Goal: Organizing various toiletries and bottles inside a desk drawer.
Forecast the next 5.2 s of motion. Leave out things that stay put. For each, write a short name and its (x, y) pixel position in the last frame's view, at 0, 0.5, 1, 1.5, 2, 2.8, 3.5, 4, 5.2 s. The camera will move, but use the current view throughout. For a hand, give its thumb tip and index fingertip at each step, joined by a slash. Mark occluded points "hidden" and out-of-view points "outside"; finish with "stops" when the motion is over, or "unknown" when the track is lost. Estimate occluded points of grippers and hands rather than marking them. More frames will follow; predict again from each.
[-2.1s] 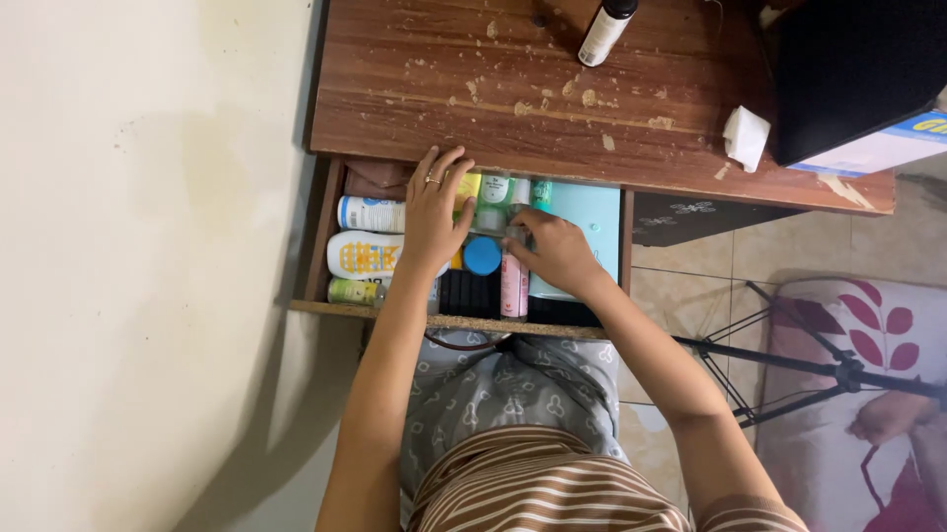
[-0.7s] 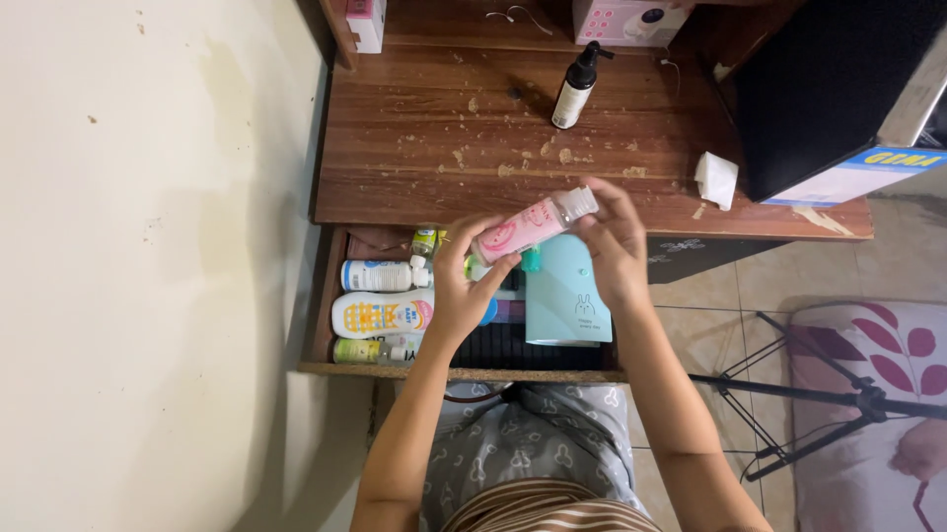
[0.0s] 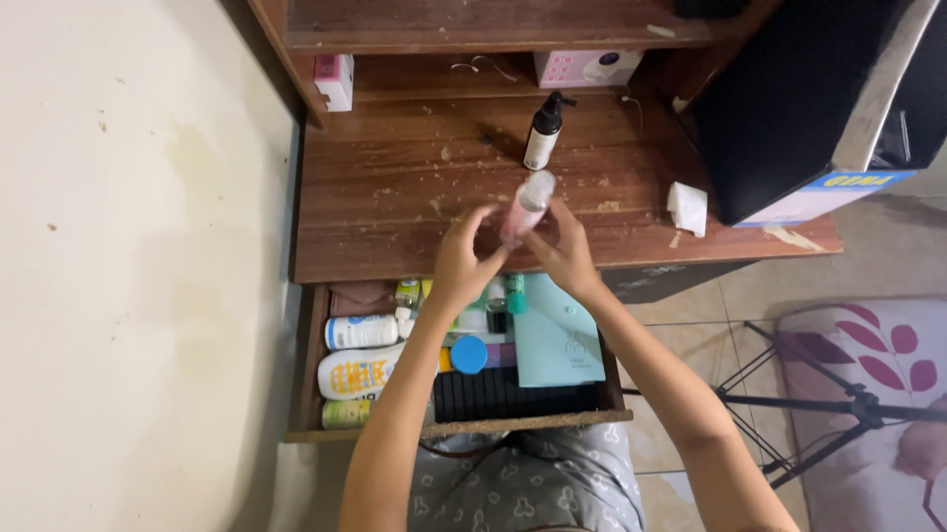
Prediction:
pink spray bottle with clear cap: (527, 208) (496, 147) (462, 142) (371, 141) (373, 144) (353, 133) stops
black pump bottle with white label: (545, 133) (545, 133) (539, 129) (435, 141) (431, 146) (408, 130) stops
small white jar with blue lid: (468, 355) (468, 355) (468, 355) (468, 355) (468, 355) (468, 355) (468, 355) (442, 312) (480, 153)
left hand: (511, 245)/(495, 207) (491, 185)/(482, 155) (468, 164)/(451, 143) (386, 167)/(365, 142) (386, 170)/(364, 141) (377, 198)/(351, 168) (412, 292)/(419, 274) (416, 290)/(418, 278) (440, 205)/(420, 170)
right hand: (521, 232)/(529, 199) (491, 172)/(505, 131) (520, 145)/(539, 118) (422, 165)/(437, 134) (421, 178)/(430, 138) (441, 192)/(444, 148) (455, 344)/(425, 306) (455, 339)/(424, 302) (473, 174)/(486, 130)

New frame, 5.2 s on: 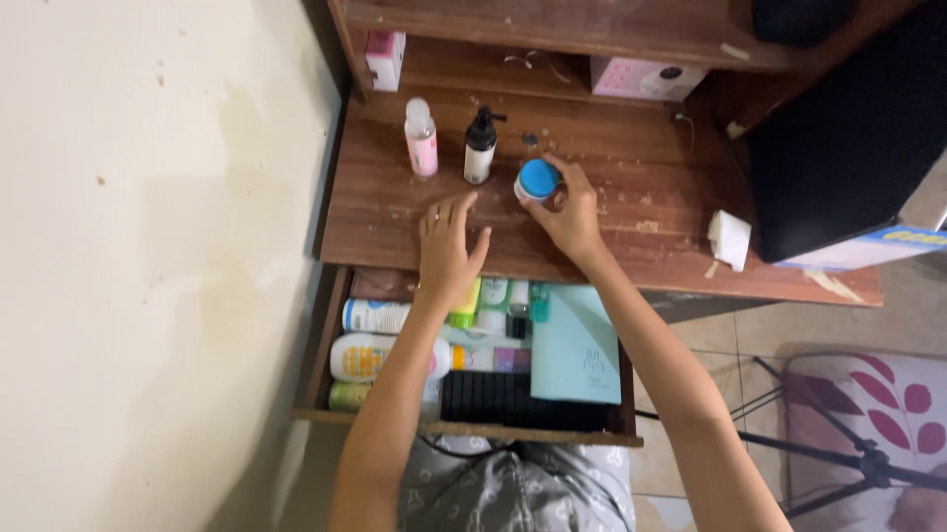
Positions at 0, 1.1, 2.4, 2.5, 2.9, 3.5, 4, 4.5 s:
small white jar with blue lid: (537, 182) (525, 178) (514, 172) stops
teal roll-on stick: (539, 301) (539, 301) (523, 302) (529, 307) (548, 317) (563, 303) (551, 277) (570, 215)
left hand: (488, 230)/(474, 192) (487, 236)/(478, 212) (503, 310)/(508, 285) (498, 307)/(504, 281) (494, 304)/(500, 280) (517, 308)/(522, 280) (507, 274)/(512, 252) (497, 237)/(493, 208)
right hand: (525, 202)/(546, 157) (510, 198)/(536, 150) (531, 321)/(540, 306) (538, 323)/(544, 304) (564, 329)/(567, 316) (619, 297)/(613, 289) (581, 295)/(587, 255) (582, 239)/(590, 208)

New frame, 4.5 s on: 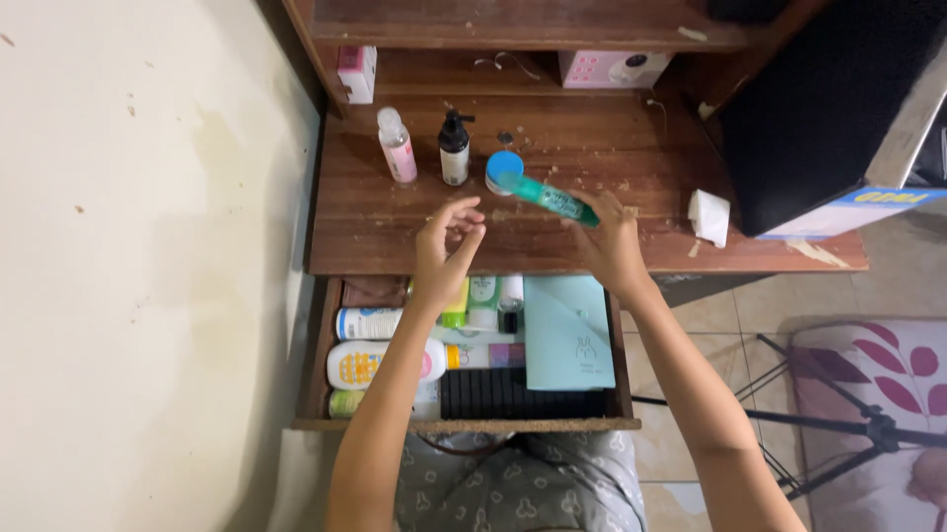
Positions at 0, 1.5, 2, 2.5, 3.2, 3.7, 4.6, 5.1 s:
teal roll-on stick: (550, 198) (550, 162) stops
yellow tube with green cap: (457, 301) (457, 301) (457, 301) (457, 301) (419, 303) (426, 333) (607, 185) (625, 123)
left hand: (482, 228)/(477, 200) (475, 234)/(467, 204) (392, 259)/(393, 234) (388, 264)/(387, 248) (387, 266)/(386, 252) (390, 267)/(386, 248) (579, 185)/(585, 151) (578, 197)/(579, 166)
right hand: (566, 222)/(571, 191) (580, 170)/(593, 148) (498, 257)/(486, 243) (445, 324)/(436, 319) (460, 336)/(426, 334) (463, 343)/(426, 313) (593, 205)/(599, 183) (614, 139)/(620, 123)

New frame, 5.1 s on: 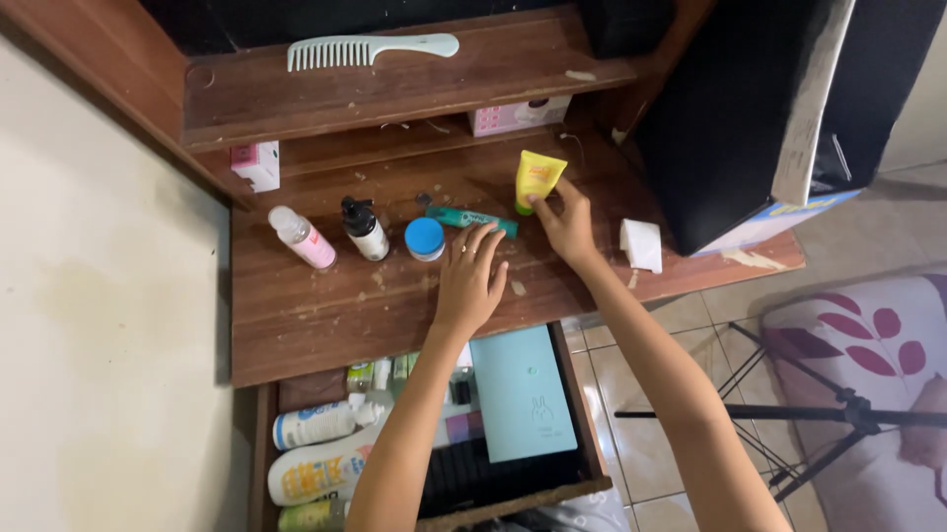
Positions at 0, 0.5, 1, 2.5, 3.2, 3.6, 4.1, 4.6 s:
yellow tube with green cap: (537, 180) (514, 174) (494, 176) stops
light green aloe tube: (404, 366) (404, 366) (404, 366) (406, 376) (373, 377) (305, 334) (253, 290) (259, 281)
left hand: (505, 262)/(499, 231) (511, 264)/(502, 232) (505, 271)/(506, 246) (374, 373)/(376, 355) (361, 382)/(369, 370) (320, 361)/(319, 340) (264, 306)/(253, 296) (274, 301)/(252, 286)
right hand: (531, 196)/(534, 180) (510, 191)/(515, 175) (528, 203)/(542, 168) (432, 421)/(404, 417) (434, 450)/(374, 455) (394, 421)/(338, 430) (358, 343)/(333, 310) (344, 340)/(319, 308)

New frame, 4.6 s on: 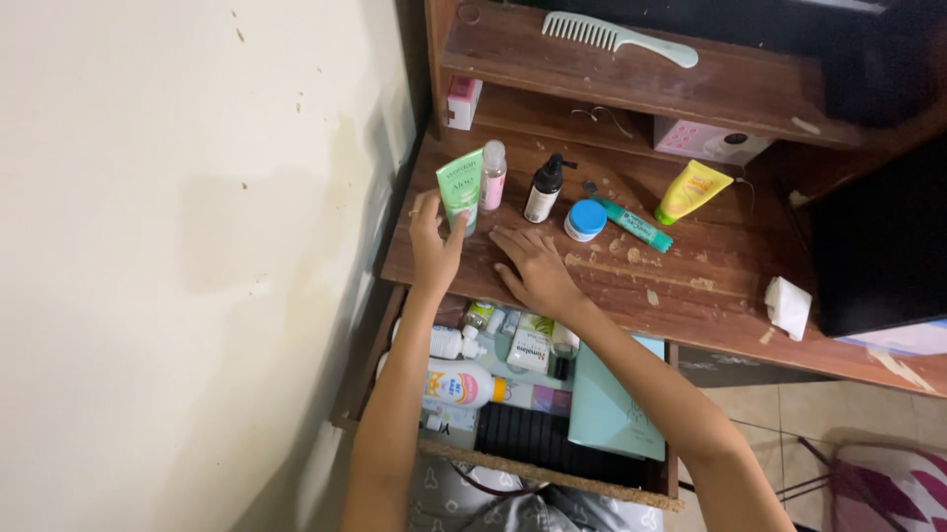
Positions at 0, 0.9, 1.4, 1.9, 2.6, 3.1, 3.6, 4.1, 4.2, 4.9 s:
small yellow-green bottle with white cap: (478, 315) (478, 315) (478, 315) (476, 301) (479, 305) (470, 312) (466, 318) (490, 316) (496, 307) (514, 204)
left hand: (465, 211)/(456, 191) (456, 275)/(431, 240) (484, 323)/(465, 301) (475, 326)/(463, 309) (478, 333)/(471, 311) (466, 340)/(461, 314) (460, 347)/(456, 318) (481, 330)/(478, 299) (498, 316)/(493, 287) (473, 237)/(451, 220)
right hand: (500, 270)/(493, 234) (501, 259)/(491, 241) (530, 296)/(523, 288) (548, 311)/(537, 305) (555, 304)/(547, 298) (552, 306)/(543, 299) (551, 307)/(542, 299) (522, 353)/(514, 305) (510, 345)/(509, 290) (504, 231)/(519, 197)

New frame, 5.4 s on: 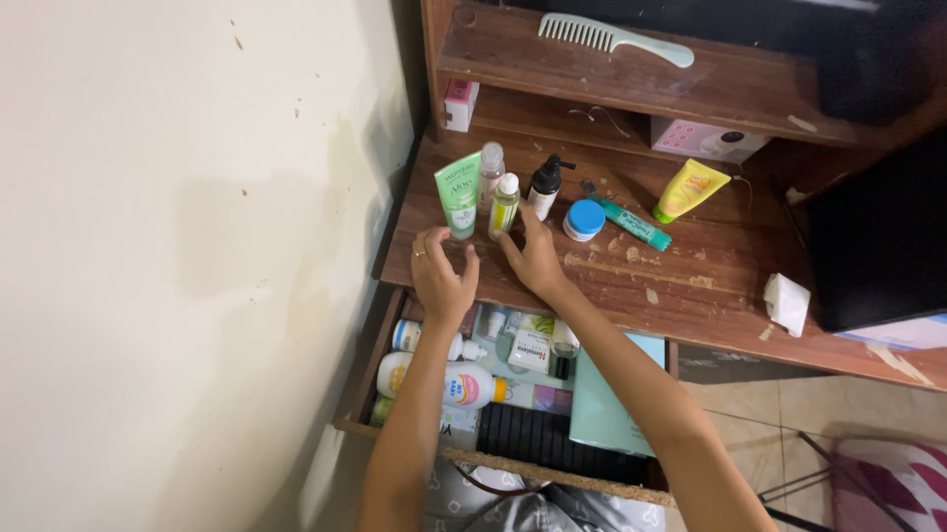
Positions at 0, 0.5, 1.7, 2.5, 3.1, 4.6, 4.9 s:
white bottle with blue label: (432, 341) (432, 341) (432, 341) (442, 356) (476, 351) (444, 266) (449, 255)
left hand: (470, 245)/(449, 229) (466, 243)/(445, 227) (436, 320)/(435, 313) (440, 321)/(438, 317) (485, 353)/(473, 311) (461, 274)/(426, 240) (464, 263)/(436, 227)
right hand: (494, 233)/(510, 195) (491, 237)/(510, 202) (467, 360)/(466, 337) (463, 351)/(462, 322) (498, 320)/(500, 306) (455, 279)/(462, 238) (453, 269)/(471, 235)

